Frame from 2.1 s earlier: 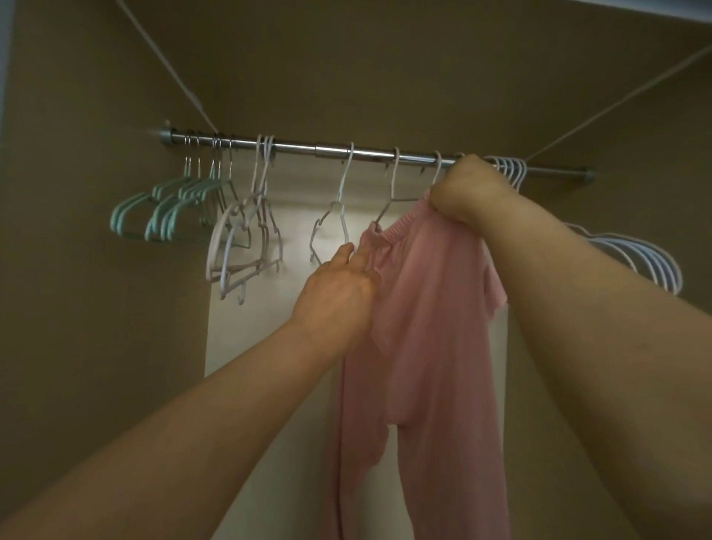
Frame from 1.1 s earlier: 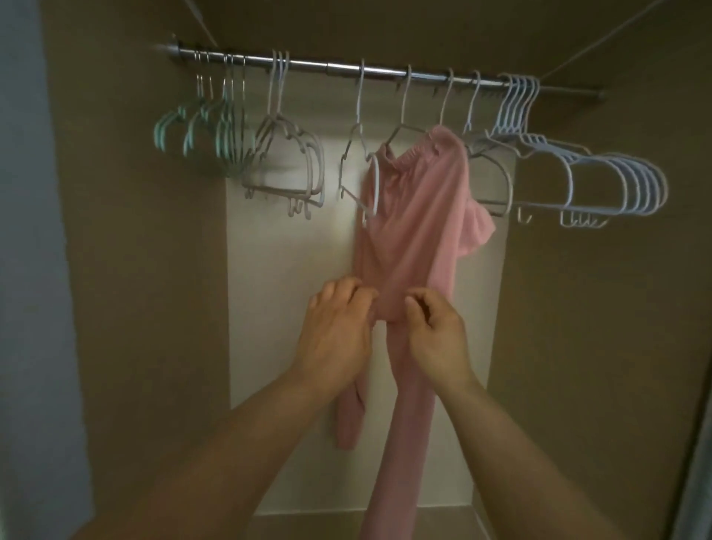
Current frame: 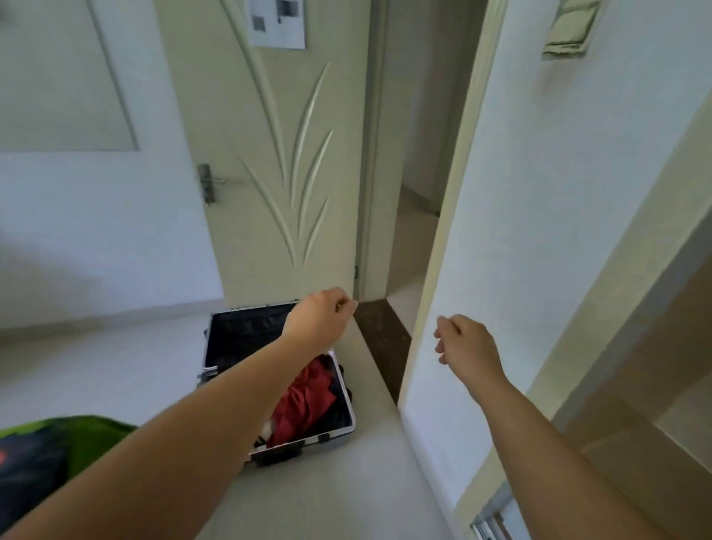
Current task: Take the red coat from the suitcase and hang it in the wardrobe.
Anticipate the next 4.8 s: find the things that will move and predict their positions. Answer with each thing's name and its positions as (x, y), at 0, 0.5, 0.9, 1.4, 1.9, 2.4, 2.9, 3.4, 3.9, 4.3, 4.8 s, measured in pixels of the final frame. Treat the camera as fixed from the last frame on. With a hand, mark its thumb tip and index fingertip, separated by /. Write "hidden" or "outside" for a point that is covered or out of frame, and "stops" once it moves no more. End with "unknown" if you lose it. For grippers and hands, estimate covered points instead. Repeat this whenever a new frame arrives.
red coat: (303, 401) (303, 401) (303, 401) (303, 401) (289, 396) (269, 358) (252, 280) (235, 210) (240, 200) (240, 196) (230, 193)
left hand: (351, 299)/(345, 313) (206, 304)/(208, 313) (212, 293)/(212, 301) (231, 340)/(232, 345) (246, 385)/(247, 388) (262, 354)/(259, 347) (242, 262)/(247, 260) (218, 135)/(229, 128) (178, 136)/(187, 139) (234, 155)/(227, 154) (207, 130)/(174, 121)
right hand: (443, 318)/(435, 338) (298, 302)/(297, 316) (278, 294)/(278, 301) (275, 358)/(272, 361) (272, 410)/(274, 410) (270, 343)/(265, 337) (264, 239)/(258, 227) (245, 210)/(244, 207) (249, 146)/(246, 143) (227, 111)/(225, 110) (232, 135)/(231, 139)

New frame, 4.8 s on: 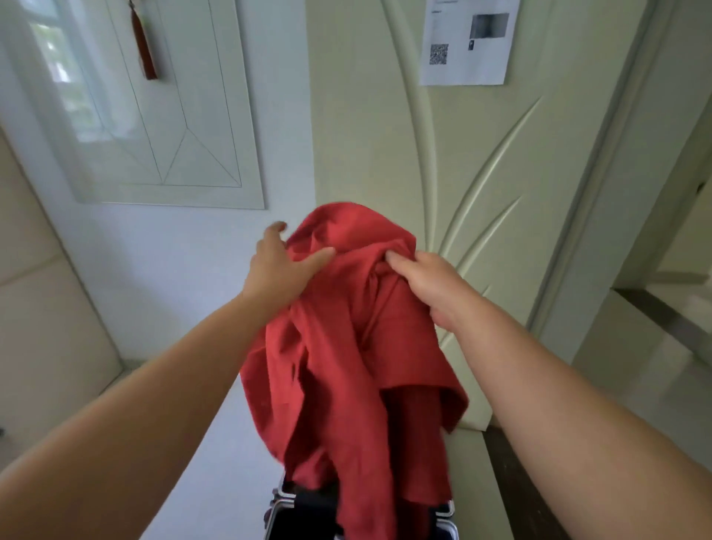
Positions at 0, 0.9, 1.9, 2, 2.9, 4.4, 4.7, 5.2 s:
red coat: (356, 367) (380, 386) (370, 452) (369, 450) (318, 447) outside hidden hidden
left hand: (337, 251)/(287, 225) (354, 244)/(351, 261) (329, 295)/(329, 307) (329, 289)/(327, 305) (324, 301)/(288, 274) outside unknown
right hand: (381, 255)/(377, 261) (372, 278)/(382, 278) (409, 308)/(413, 317) (394, 363)/(404, 329) (359, 318)/(381, 326) outside unknown

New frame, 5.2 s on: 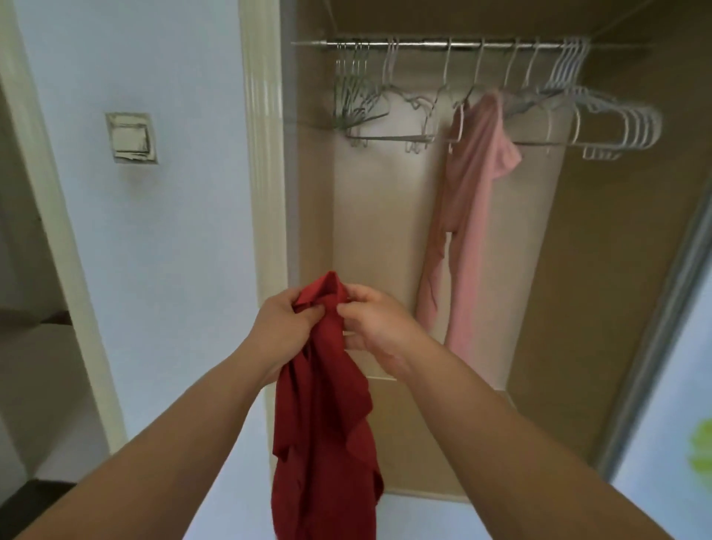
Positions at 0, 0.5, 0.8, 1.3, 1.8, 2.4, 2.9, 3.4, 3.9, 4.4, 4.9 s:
red coat: (323, 418) (457, 302) (497, 270) (515, 239) (512, 233) (508, 252) (505, 286) (485, 322) (507, 378) (516, 411) (450, 389)
white hanger: (532, 111) (532, 111) (532, 111) (547, 110) (540, 118) (588, 127) (567, 204) (565, 256) (642, 298) (617, 351) (517, 337)
left hand: (322, 308)/(333, 296) (455, 238)/(459, 229) (507, 205)/(509, 199) (516, 192)/(521, 182) (515, 187)/(518, 179) (514, 189)/(513, 183) (505, 220)/(507, 215) (497, 245)/(500, 237) (515, 301)/(515, 293) (493, 324)/(494, 318) (441, 302)/(449, 302)
right hand: (334, 313)/(316, 291) (470, 238)/(455, 227) (523, 204)/(507, 196) (591, 105)/(594, 99) (545, 119)/(535, 128) (573, 156)/(573, 160) (565, 244)/(566, 254) (564, 250)/(562, 248) (615, 271)/(608, 278) (564, 339)/(552, 342) (479, 325)/(471, 334)

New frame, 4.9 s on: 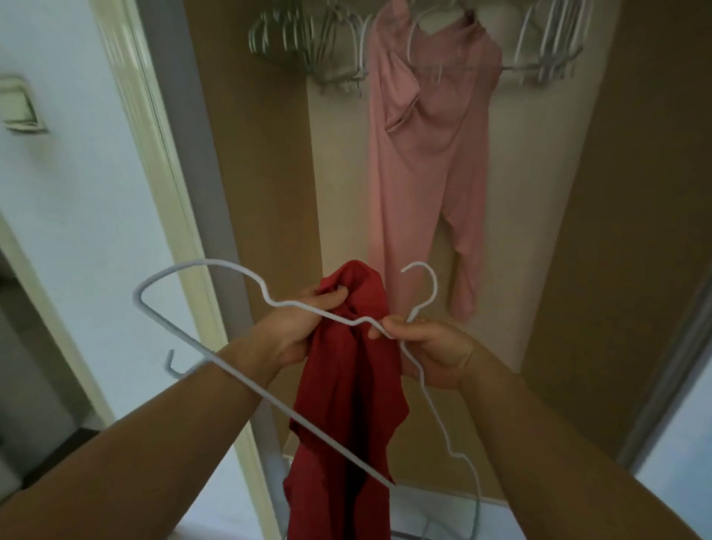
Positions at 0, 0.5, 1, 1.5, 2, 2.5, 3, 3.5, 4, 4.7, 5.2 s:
red coat: (347, 406) (342, 420) (392, 424) (366, 391) (309, 396) (284, 387) (310, 384) (321, 389) (338, 392) (340, 391) (362, 389)
white hanger: (356, 367) (395, 345) (437, 337) (425, 322) (395, 299) (384, 318) (347, 310) (352, 295) (362, 290) (351, 283) (386, 279)
left hand: (350, 293)/(363, 293) (314, 349)/(306, 331) (301, 313)/(293, 319) (345, 286)/(342, 273) (331, 257)/(339, 253) (336, 253)/(345, 250) (293, 251)/(305, 244) (282, 264)/(289, 253) (295, 256)/(299, 247) (312, 252)/(310, 249) (358, 253)/(357, 246)
right hand: (380, 329)/(369, 340) (400, 301)/(400, 313) (409, 302)/(413, 314) (406, 280)/(404, 288) (443, 322)/(436, 308) (383, 369)/(378, 365) (408, 292)/(401, 295) (419, 313)/(429, 296) (440, 310)/(455, 309) (489, 321)/(481, 315) (383, 322)/(392, 322)

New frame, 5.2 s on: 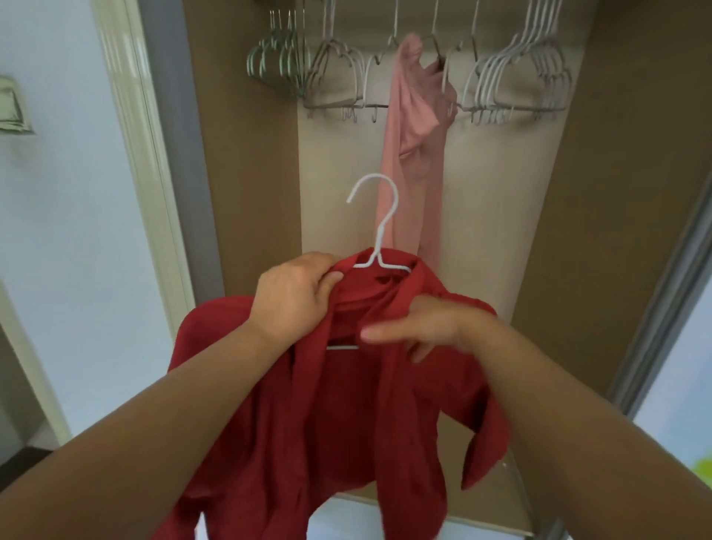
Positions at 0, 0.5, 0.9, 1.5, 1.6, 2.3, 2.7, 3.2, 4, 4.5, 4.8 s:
red coat: (339, 401) (371, 386) (381, 382) (397, 388) (403, 393) (347, 396) (347, 402) (334, 394) (335, 382) (341, 387) (351, 381)
white hanger: (367, 295) (412, 279) (416, 275) (431, 290) (426, 295) (380, 291) (378, 292) (365, 280) (351, 271) (345, 277) (387, 277)
left hand: (341, 270)/(340, 262) (275, 301)/(260, 253) (267, 305)/(254, 278) (272, 269)/(271, 268) (294, 261)/(302, 263) (313, 271)/(293, 280) (303, 279)/(286, 285) (288, 273)/(276, 282) (291, 265)/(287, 277) (312, 251)/(314, 261) (276, 277)/(283, 274)
right hand: (362, 336)/(370, 336) (444, 265)/(444, 278) (450, 265)/(445, 267) (465, 278)/(462, 285) (462, 281)/(459, 285) (484, 325)/(473, 321) (495, 299)/(481, 287) (416, 298)/(418, 289) (415, 274)/(427, 248) (389, 294)/(386, 304) (435, 283)/(428, 285)

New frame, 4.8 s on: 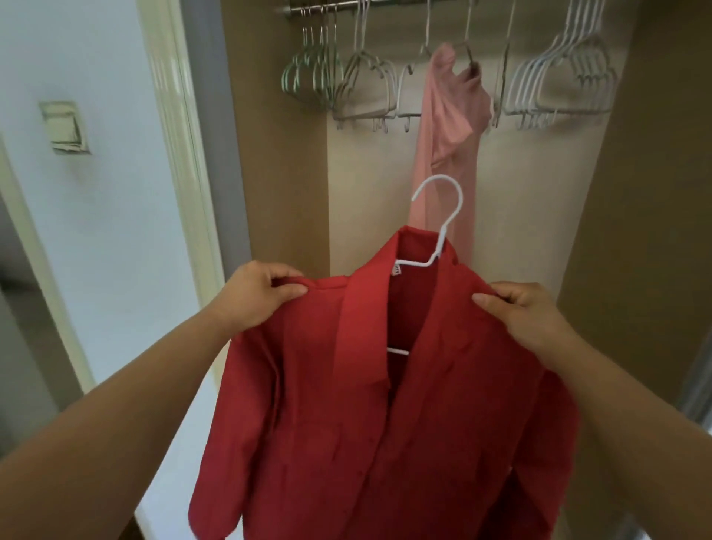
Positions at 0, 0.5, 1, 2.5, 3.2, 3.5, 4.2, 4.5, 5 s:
red coat: (384, 395) (379, 404) (382, 406) (679, 322) (710, 245) (658, 206) (649, 167) (645, 180) (617, 194)
white hanger: (421, 289) (389, 299) (409, 295) (660, 187) (697, 113) (669, 67) (659, 28) (651, 61) (637, 56)
left hand: (309, 288)/(316, 285) (344, 288)/(351, 282) (355, 271)/(360, 277) (574, 158)/(578, 168) (645, 99)/(646, 94) (610, 116)/(612, 89) (602, 133)/(591, 106) (604, 148)/(591, 117) (586, 166)/(581, 143)
right hand: (471, 296)/(464, 297) (457, 309)/(461, 320) (486, 313)/(499, 328) outside outside outside outside outside (674, 43)/(695, 37)

